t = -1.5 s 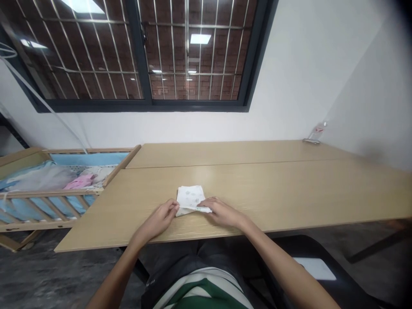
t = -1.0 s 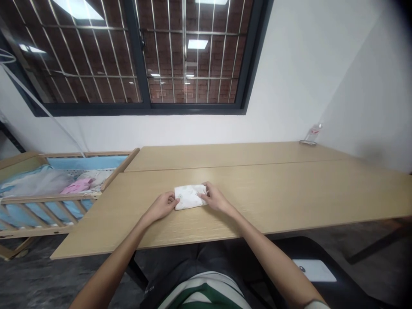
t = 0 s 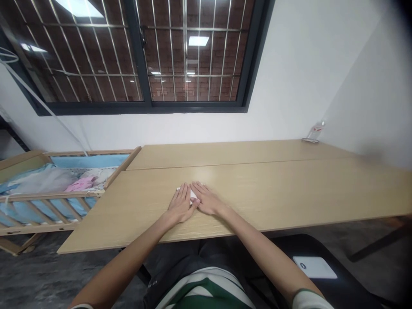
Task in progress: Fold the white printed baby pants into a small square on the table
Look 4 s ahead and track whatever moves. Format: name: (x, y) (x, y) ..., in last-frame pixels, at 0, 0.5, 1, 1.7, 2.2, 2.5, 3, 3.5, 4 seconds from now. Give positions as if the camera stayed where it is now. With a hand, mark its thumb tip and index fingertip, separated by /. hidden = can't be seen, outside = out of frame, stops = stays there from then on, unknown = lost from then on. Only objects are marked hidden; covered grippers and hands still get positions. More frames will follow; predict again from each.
left hand: (198, 200)/(189, 185) (193, 200)/(184, 186) (191, 203)/(189, 191) (182, 194)/(178, 187) (187, 207)/(182, 203) (204, 222)/(195, 207) (205, 221)/(194, 206) (205, 221)/(194, 204) (183, 201)/(179, 199)
right hand: (192, 198)/(190, 185) (197, 198)/(197, 183) (203, 199)/(196, 186) (196, 181)/(197, 172) (190, 182)/(191, 177) (183, 208)/(173, 198) (187, 201)/(179, 193) (189, 190)/(184, 182) (198, 178)/(195, 174)

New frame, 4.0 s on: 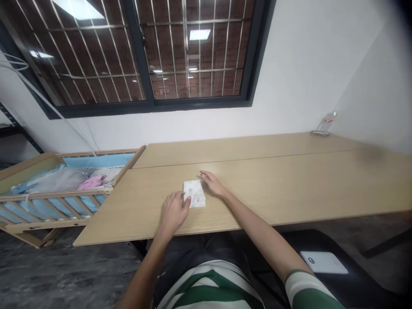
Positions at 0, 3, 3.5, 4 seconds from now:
white printed baby pants: (194, 193) hidden (90, 277) (161, 196)

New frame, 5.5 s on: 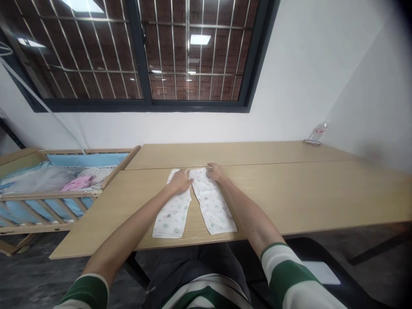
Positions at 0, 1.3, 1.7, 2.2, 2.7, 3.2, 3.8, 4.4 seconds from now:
white printed baby pants: (196, 191) (186, 194) (177, 198) (174, 204) stops
left hand: (193, 178)/(190, 173) (217, 211)/(217, 224) (183, 217)/(179, 232) (155, 227)/(151, 242) (172, 243)/(167, 225) (182, 250)/(178, 231) (183, 249)/(181, 230) (205, 248)/(196, 226)
right hand: (209, 172)/(206, 165) (197, 164)/(203, 166) (177, 166)/(182, 168) (169, 173)/(172, 171) (154, 200)/(150, 189) (161, 223)/(151, 210) (173, 179)/(172, 171) (186, 179)/(181, 174)

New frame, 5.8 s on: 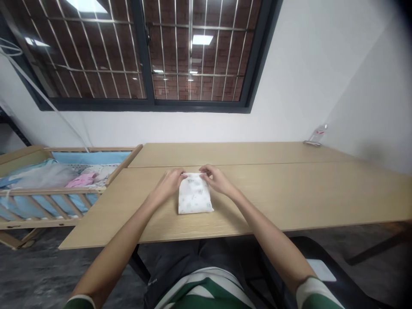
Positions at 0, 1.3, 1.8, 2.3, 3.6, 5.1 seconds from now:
left hand: (186, 174)/(187, 177) (203, 221)/(195, 206) (202, 221)/(195, 206) (190, 214)/(192, 208) (185, 204)/(185, 205) (197, 201)/(185, 189)
right hand: (201, 175)/(199, 172) (183, 195)/(179, 185) (186, 183)/(185, 174) (190, 180)/(188, 173) (204, 197)/(201, 197) (196, 202)/(195, 187)

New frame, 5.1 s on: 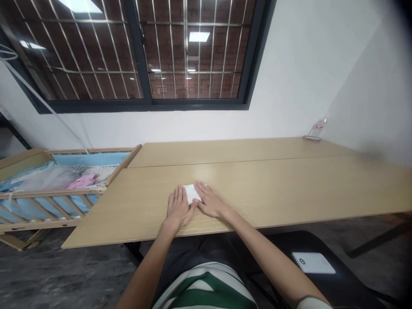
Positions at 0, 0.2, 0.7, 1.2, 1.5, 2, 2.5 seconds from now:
left hand: (195, 199)/(183, 187) (196, 199)/(184, 187) (191, 202)/(189, 189) (185, 190)/(181, 184) (188, 201)/(185, 195) (206, 216)/(197, 203) (207, 217)/(197, 202)
right hand: (194, 199)/(194, 184) (198, 198)/(201, 182) (203, 200)/(196, 184) (198, 176)/(201, 169) (194, 182)/(200, 177) (187, 202)/(179, 191) (192, 194)/(185, 186)

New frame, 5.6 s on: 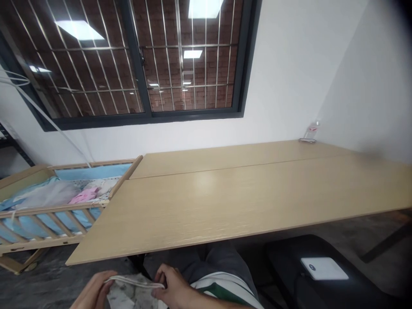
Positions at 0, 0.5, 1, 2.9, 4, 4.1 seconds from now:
white printed baby pants: (134, 293) (104, 291) (160, 217) (190, 197) (188, 198) (186, 199)
right hand: (154, 296)/(156, 282) (145, 298)/(135, 291) (203, 188)/(196, 180) unknown

